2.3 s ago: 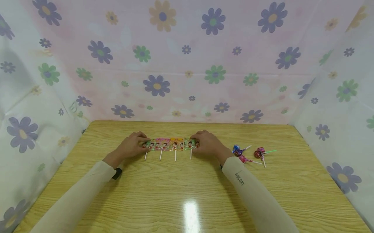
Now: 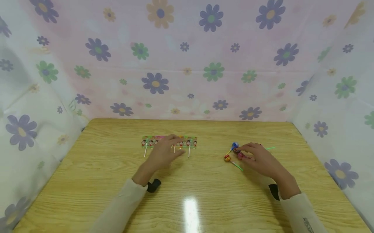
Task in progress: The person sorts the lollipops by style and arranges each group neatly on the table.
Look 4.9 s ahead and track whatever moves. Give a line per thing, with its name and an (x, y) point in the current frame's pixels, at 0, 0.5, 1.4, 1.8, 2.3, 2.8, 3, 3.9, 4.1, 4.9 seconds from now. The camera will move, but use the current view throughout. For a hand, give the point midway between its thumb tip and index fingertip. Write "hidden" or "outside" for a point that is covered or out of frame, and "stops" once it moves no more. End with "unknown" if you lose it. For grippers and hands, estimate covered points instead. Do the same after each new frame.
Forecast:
orange round lollipop with green stick: (230, 160) (230, 160) (226, 158) (219, 159) (196, 159) (158, 159) (145, 162) (141, 164) stops
pink round lollipop with white stick: (241, 156) (242, 159) (243, 163) (242, 164) (243, 165) (242, 165) (241, 165) (241, 165) stops
left hand: (189, 147) (233, 158) (231, 157) (224, 157) (200, 156) (162, 156) (149, 158) (146, 160) stops
right hand: (242, 155) (245, 160) (245, 161) (245, 162) (245, 163) (244, 163) (244, 164) (243, 162) stops

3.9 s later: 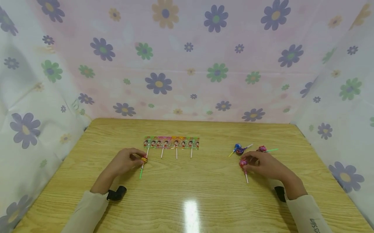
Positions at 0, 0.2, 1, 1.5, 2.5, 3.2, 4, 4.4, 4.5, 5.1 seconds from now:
pink round lollipop with white stick: (244, 166) (243, 166) (241, 166) (225, 163) (190, 163) (172, 163) (156, 162) stops
right hand: (246, 164) (246, 164) (243, 164) (229, 160) (193, 159) (173, 159) (158, 160) (156, 161) (156, 161) (164, 159)

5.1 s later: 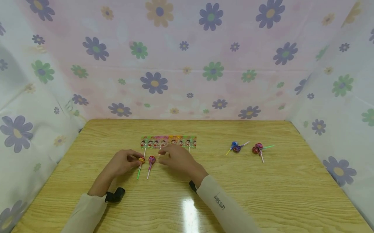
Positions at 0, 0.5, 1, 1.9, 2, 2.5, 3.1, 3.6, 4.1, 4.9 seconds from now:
dark red round lollipop with green stick: (256, 150) (256, 150) (256, 150) (254, 153) (254, 153) (254, 155) (254, 155) (252, 153) (240, 153) (222, 157)
right hand: (161, 159) (195, 153) (233, 149) (259, 150) (259, 150) (259, 152) (258, 153) (256, 150) (244, 150) (227, 154)

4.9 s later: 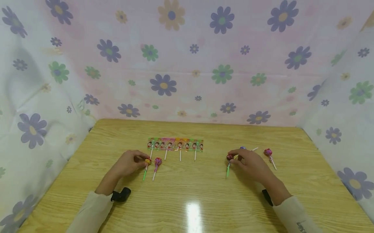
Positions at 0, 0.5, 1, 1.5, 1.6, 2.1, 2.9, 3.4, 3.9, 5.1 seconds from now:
dark red round lollipop with green stick: (229, 161) (216, 164) (203, 165) (189, 167) (186, 166) (174, 164) (167, 165) stops
right hand: (234, 159) (220, 162) (206, 163) (191, 164) (188, 164) (175, 162) (168, 163) (176, 162) (208, 162) (268, 152)

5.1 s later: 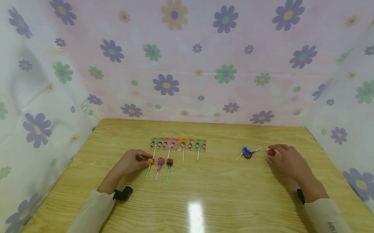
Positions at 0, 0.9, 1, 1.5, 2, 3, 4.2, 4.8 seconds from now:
pink round lollipop with white stick: (272, 153) (269, 156) (269, 157) (270, 155) (270, 154) (262, 155) (233, 157) (212, 160)
right hand: (272, 153) (271, 154) (271, 153) (272, 151) (273, 150) (265, 151) (236, 154) (214, 157)

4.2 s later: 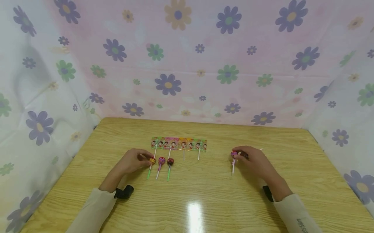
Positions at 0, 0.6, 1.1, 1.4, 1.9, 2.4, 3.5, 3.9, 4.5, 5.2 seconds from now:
pink round lollipop with white stick: (234, 158) (213, 160) (199, 162) (192, 165) (184, 165) (180, 165) stops
purple round lollipop with white stick: (250, 155) (250, 155) (250, 155) (250, 155) (250, 155) (250, 155) (249, 156) (249, 156) (250, 163) (249, 164)
right hand: (237, 154) (215, 157) (201, 160) (194, 163) (186, 162) (181, 162) (236, 157) (252, 157) (252, 157) (251, 161)

